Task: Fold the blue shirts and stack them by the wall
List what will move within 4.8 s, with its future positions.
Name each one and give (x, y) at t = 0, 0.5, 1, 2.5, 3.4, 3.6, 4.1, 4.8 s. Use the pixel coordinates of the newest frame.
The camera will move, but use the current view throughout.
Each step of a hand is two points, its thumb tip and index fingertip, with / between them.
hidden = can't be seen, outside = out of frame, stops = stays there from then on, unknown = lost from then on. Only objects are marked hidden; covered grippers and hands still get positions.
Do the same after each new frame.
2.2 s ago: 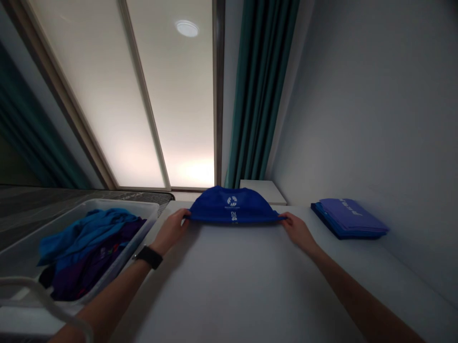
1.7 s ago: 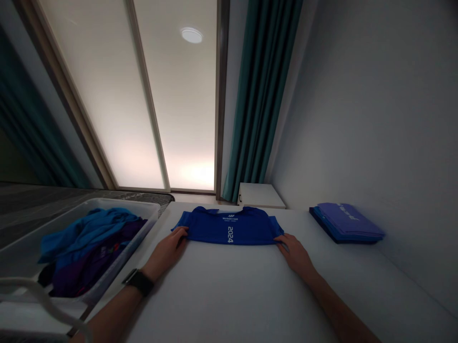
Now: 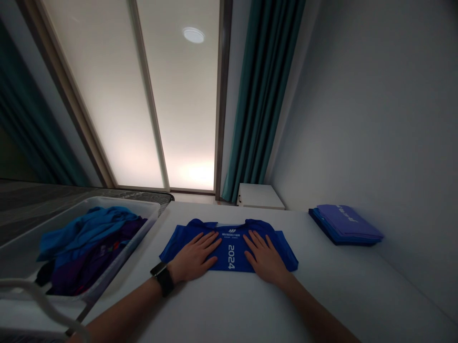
left hand: (217, 259)/(224, 239) (216, 263)/(223, 243) (205, 236)/(207, 226) (227, 254)/(229, 234) (236, 265)/(238, 243) (235, 265)/(238, 243) (231, 261)/(234, 241) (271, 260)/(269, 241)
right hand: (245, 250)/(244, 235) (246, 255)/(244, 239) (249, 248)/(249, 235) (243, 249)/(244, 233) (272, 253)/(275, 237) (273, 252)/(277, 237) (288, 247)/(282, 237) (286, 249)/(278, 240)

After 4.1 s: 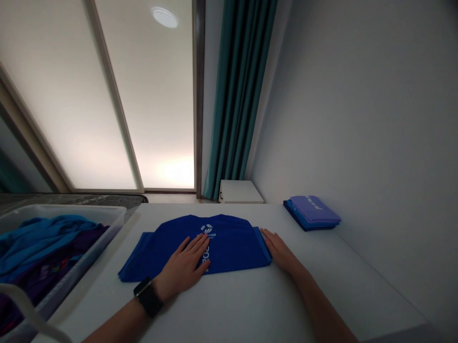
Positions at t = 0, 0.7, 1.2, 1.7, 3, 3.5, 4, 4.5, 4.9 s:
blue T-shirt with white 2024 print: (205, 246) (200, 245) (196, 247) (196, 247) (196, 247) (196, 247) (198, 249) (214, 247) (221, 244)
left hand: (209, 260)/(212, 240) (249, 254)/(247, 235) (243, 256)/(243, 239) (253, 232)/(257, 235) (251, 226)/(253, 230) (250, 239)/(252, 225) (203, 261)/(209, 241) (192, 259)/(197, 238) (187, 257)/(193, 239)
right hand: (265, 239)/(259, 230) (263, 241)/(255, 233) (263, 240)/(263, 254) (258, 252)/(262, 260) (270, 248)/(261, 242) (268, 248)/(261, 240) (228, 248)/(223, 235) (226, 251)/(225, 232) (236, 249)/(233, 231)

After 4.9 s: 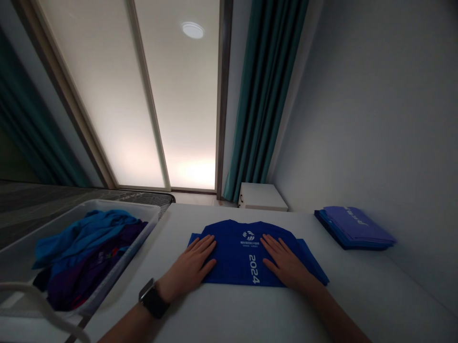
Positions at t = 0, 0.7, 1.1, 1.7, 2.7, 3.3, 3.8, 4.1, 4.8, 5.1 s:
blue T-shirt with white 2024 print: (251, 254) (247, 256) (243, 261) stops
left hand: (215, 262)/(219, 243) (196, 245)/(204, 234) (195, 244)/(203, 232) (189, 239)/(187, 247) (206, 259)/(210, 242) (194, 239)/(197, 231) (188, 230)/(192, 226) (193, 235)/(197, 231) stops
right hand: (263, 259)/(259, 239) (199, 287)/(192, 263) (188, 302)/(182, 274) (204, 276)/(193, 271) (229, 253)/(222, 247) (268, 250)/(263, 239) (281, 245)/(276, 233) (282, 243)/(274, 233) (282, 241)/(279, 229) (282, 240)/(274, 230)

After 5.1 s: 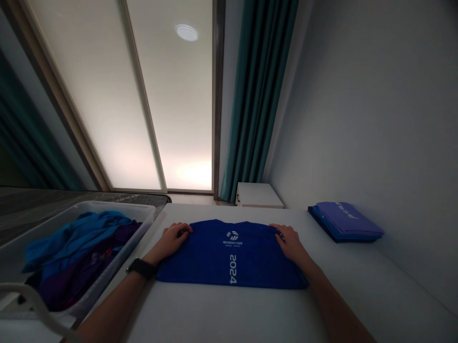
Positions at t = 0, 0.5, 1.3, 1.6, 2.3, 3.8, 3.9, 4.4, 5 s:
blue T-shirt with white 2024 print: (233, 253) (232, 253) (232, 258) (232, 266) (232, 260) stops
left hand: (188, 232)/(192, 233) (190, 234)/(194, 232) (184, 235)/(185, 234) (179, 240)/(175, 244) (188, 233)/(188, 234) (188, 234)/(187, 235) (187, 233)/(187, 234) (184, 237)/(189, 233) (185, 233)/(187, 238)
right hand: (277, 235)/(268, 226) (275, 234)/(267, 234) (281, 240)/(276, 239) (286, 247)/(285, 251) (274, 238)/(270, 234) (277, 237)/(274, 231) (278, 238)/(274, 231) (283, 244)/(272, 238) (285, 239)/(278, 239)

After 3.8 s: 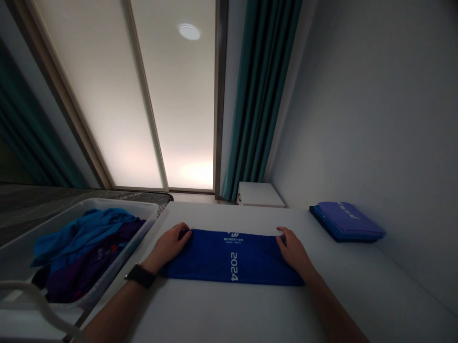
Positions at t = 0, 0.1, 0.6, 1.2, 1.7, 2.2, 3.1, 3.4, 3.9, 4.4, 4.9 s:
left hand: (191, 231)/(190, 232) (190, 231)/(190, 231) (187, 234)/(192, 231) (188, 231)/(190, 236) (190, 227)/(186, 238) (189, 230)/(187, 235) (190, 229)/(193, 225) (220, 260)/(226, 239) (199, 248)/(201, 231) (216, 264)/(227, 242) (226, 279)/(235, 254)
right hand: (278, 236)/(275, 230) (280, 237)/(276, 231) (284, 243)/(274, 237) (287, 238)/(279, 238) (281, 235)/(284, 246) (279, 237)/(277, 240) (274, 238)/(270, 231) (250, 252)/(255, 236) (250, 253)/(259, 237) unknown

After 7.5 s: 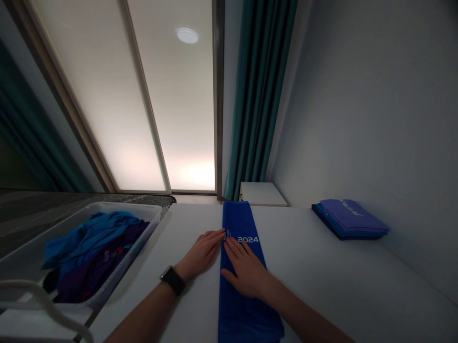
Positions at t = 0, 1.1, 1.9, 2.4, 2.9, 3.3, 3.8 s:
left hand: (218, 243)/(228, 234) (224, 260)/(228, 238) (220, 303)/(231, 278) (225, 322)/(227, 313) (222, 318)/(227, 314) (223, 316)/(229, 313) (216, 322)/(224, 319)
right hand: (221, 271)/(223, 244) (226, 303)/(221, 270) (235, 300)/(224, 280) (242, 295)/(227, 287) (239, 295)/(226, 287) (238, 296)/(226, 287) (235, 307)/(225, 291)

